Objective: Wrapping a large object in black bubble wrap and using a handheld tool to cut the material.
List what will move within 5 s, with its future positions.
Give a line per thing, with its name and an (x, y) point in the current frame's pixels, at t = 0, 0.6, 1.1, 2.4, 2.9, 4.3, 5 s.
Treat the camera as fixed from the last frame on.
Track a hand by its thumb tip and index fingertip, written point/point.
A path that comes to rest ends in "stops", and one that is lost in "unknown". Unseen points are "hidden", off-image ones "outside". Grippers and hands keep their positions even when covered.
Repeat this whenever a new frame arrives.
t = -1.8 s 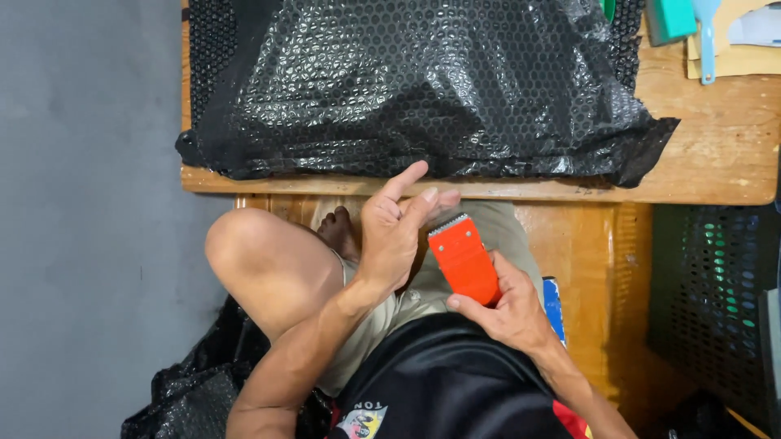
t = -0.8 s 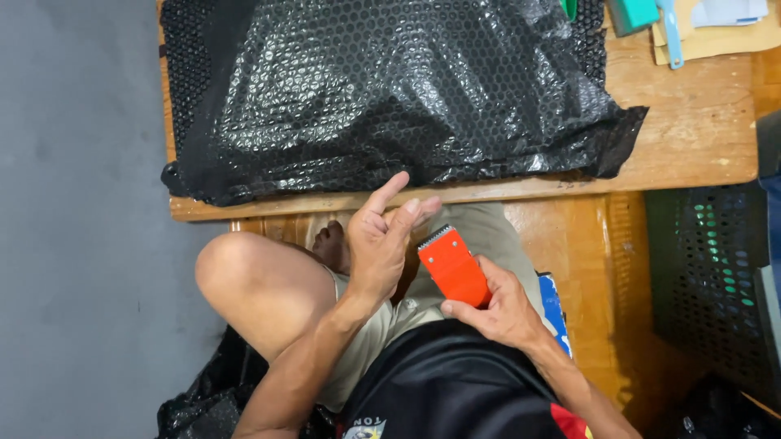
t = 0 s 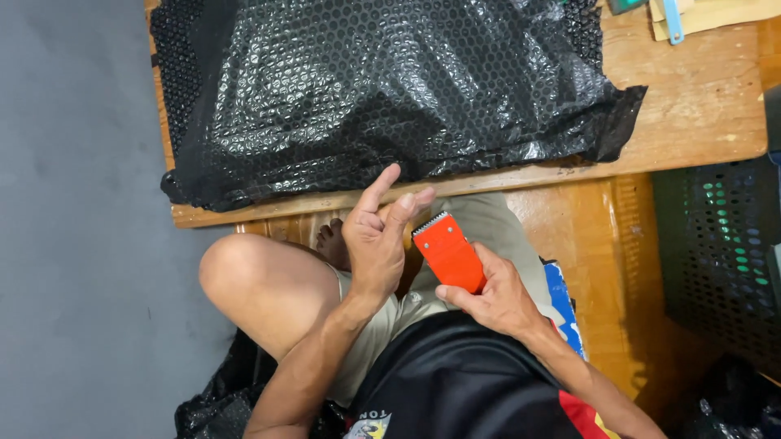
red tape dispenser: (449, 254) (455, 261) (463, 257) (721, 92) (682, 81) stops
black bubble wrap sheet: (390, 88) (390, 88) (390, 88) (390, 88) (390, 88) (390, 88) (312, 20)
piece of clear tape: (423, 205) (429, 208) (450, 217) (464, 187) (428, 193) (278, 182) (252, 166)
left hand: (407, 200)/(392, 167) (407, 202)/(388, 167) (455, 228)/(422, 189) (368, 266)/(429, 166) (321, 285)/(388, 171) (205, 185)/(139, 125) (229, 187)/(193, 187)
right hand: (439, 295)/(456, 277) (445, 301)/(463, 281) (442, 288)/(463, 273) (670, 101)/(731, 102) (462, 198)/(454, 175) (301, 171)/(285, 121) (270, 154)/(259, 106)

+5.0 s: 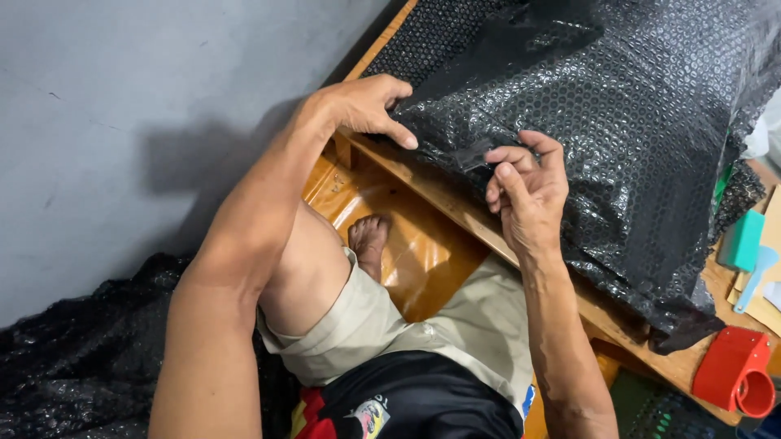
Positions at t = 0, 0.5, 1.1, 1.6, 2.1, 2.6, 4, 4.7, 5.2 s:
piece of clear tape: (472, 159) (471, 154) (461, 96) (482, 65) (485, 62) (445, 120) (407, 134) stops
left hand: (407, 145)/(387, 119) (395, 157)/(398, 131) (392, 137)/(405, 127) (390, 131)/(399, 112) (405, 129)/(399, 123) (398, 128)/(384, 118) (399, 123)/(393, 116) (397, 120)/(406, 111) (401, 125)/(390, 112)
right hand: (501, 167)/(525, 136) (501, 163)/(522, 134) (437, 142)/(476, 101) (419, 127)/(487, 74) (421, 131)/(476, 74) (467, 130)/(513, 83) (425, 137)/(464, 93) (422, 128)/(459, 89) (419, 128)/(442, 107)

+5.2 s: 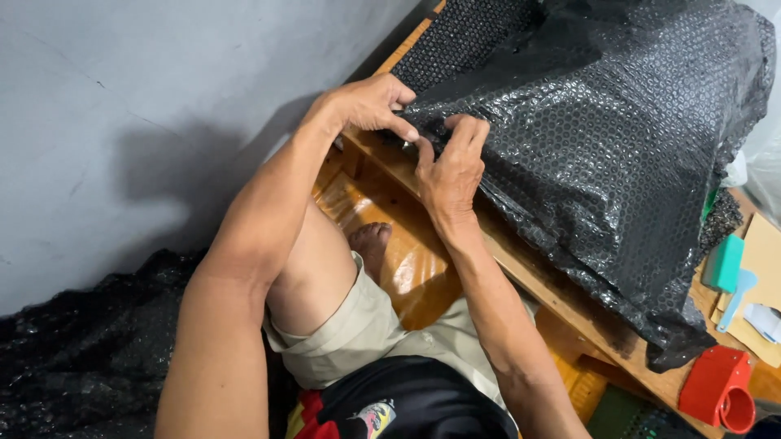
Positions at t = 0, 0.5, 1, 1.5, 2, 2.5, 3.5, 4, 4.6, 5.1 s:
left hand: (408, 138)/(398, 125) (411, 139)/(411, 132) (410, 138)/(419, 125) (413, 148)/(410, 118) (417, 144)/(415, 117) (412, 154)/(417, 115) (414, 144)/(394, 119) (408, 157)/(422, 114) stops
right hand: (427, 141)/(452, 123) (410, 156)/(405, 179) (415, 153)/(444, 143) (427, 155)/(408, 104) (443, 151)/(415, 98) (437, 156)/(417, 101) (436, 160)/(418, 79) (436, 159)/(414, 75) (422, 145)/(410, 85) (427, 147)/(418, 84)

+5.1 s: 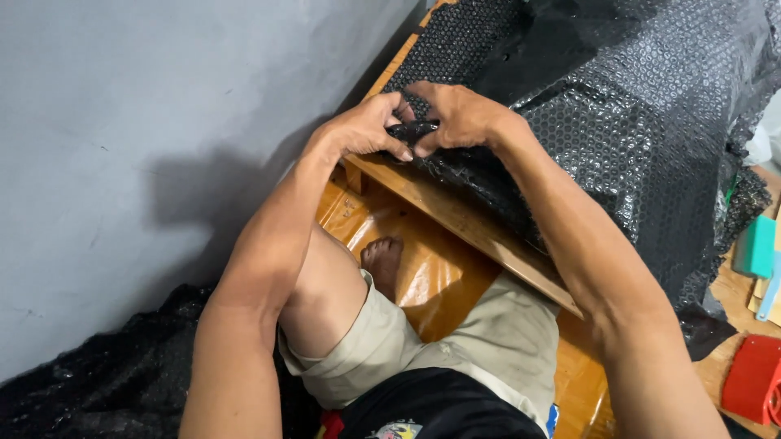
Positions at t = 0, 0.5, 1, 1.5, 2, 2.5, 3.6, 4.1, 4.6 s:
black bubble wrap sheet: (613, 140) (618, 141) (616, 143) (619, 152) (612, 155) (610, 153) (589, 157) (583, 164) (585, 169)
left hand: (410, 160)/(413, 122) (411, 151)/(409, 117) (416, 156)/(415, 118) (403, 123)/(408, 112) (402, 125)/(408, 101) (417, 164)/(426, 131) (412, 153)/(407, 130) (403, 170)/(407, 123) (400, 180)/(406, 141)
right hand: (423, 152)/(407, 89) (426, 144)/(404, 91) (426, 146)/(405, 86) (437, 155)/(411, 85) (433, 145)/(437, 71) (419, 174)/(433, 170) (441, 291)/(446, 277) (435, 294)/(442, 277) (434, 299)/(439, 279)

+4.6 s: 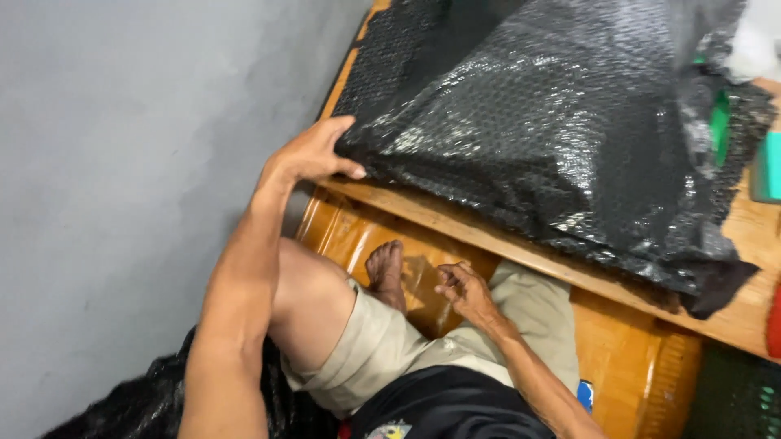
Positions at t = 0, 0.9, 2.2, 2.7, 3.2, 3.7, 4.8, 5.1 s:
black bubble wrap sheet: (543, 128) (547, 120) (540, 96) outside (572, 135) (552, 182) (518, 378) (546, 388)
green bag holding a white pillow: hidden hidden hidden hidden (576, 204) (578, 259) (600, 328) (600, 328)
left hand: (365, 182)/(364, 144) (423, 3)/(417, 16) outside outside/(426, 20) (427, 206)/(439, 183) (373, 237)/(414, 211) (547, 291)/(579, 269) outside/(508, 436)
right hand: (436, 290)/(438, 270) (700, 31)/(727, 21) outside (723, 49)/(726, 54) (684, 249)/(682, 234) (676, 381)/(699, 358) outside outside

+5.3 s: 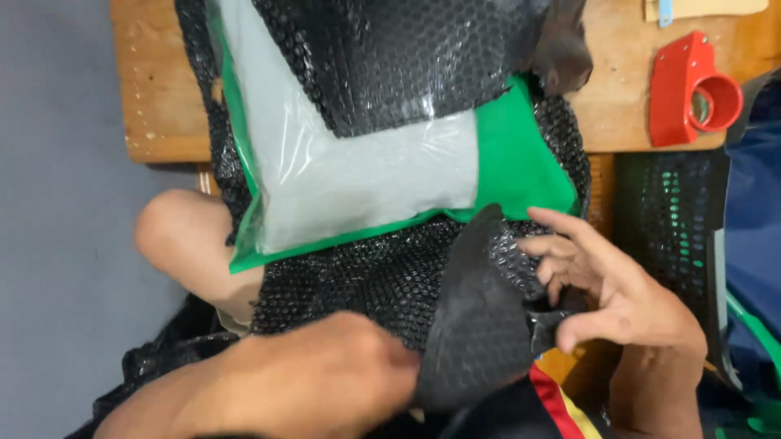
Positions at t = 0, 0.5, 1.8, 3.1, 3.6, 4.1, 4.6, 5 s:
black bubble wrap sheet: (409, 268) (469, 73) (408, 32) outside (364, 43) (353, 55) (370, 70) (401, 30)
left hand: (383, 411)/(398, 402) (383, 48)/(366, 20) outside (153, 100)/(141, 47) (354, 351)/(327, 246) (359, 290)/(361, 250) (137, 289)/(111, 244) outside
right hand: (563, 353)/(539, 220) outside/(619, 431) (500, 210)/(482, 161) (668, 117)/(631, 19) (534, 285)/(552, 268) (661, 361)/(653, 345) (685, 91)/outside outside

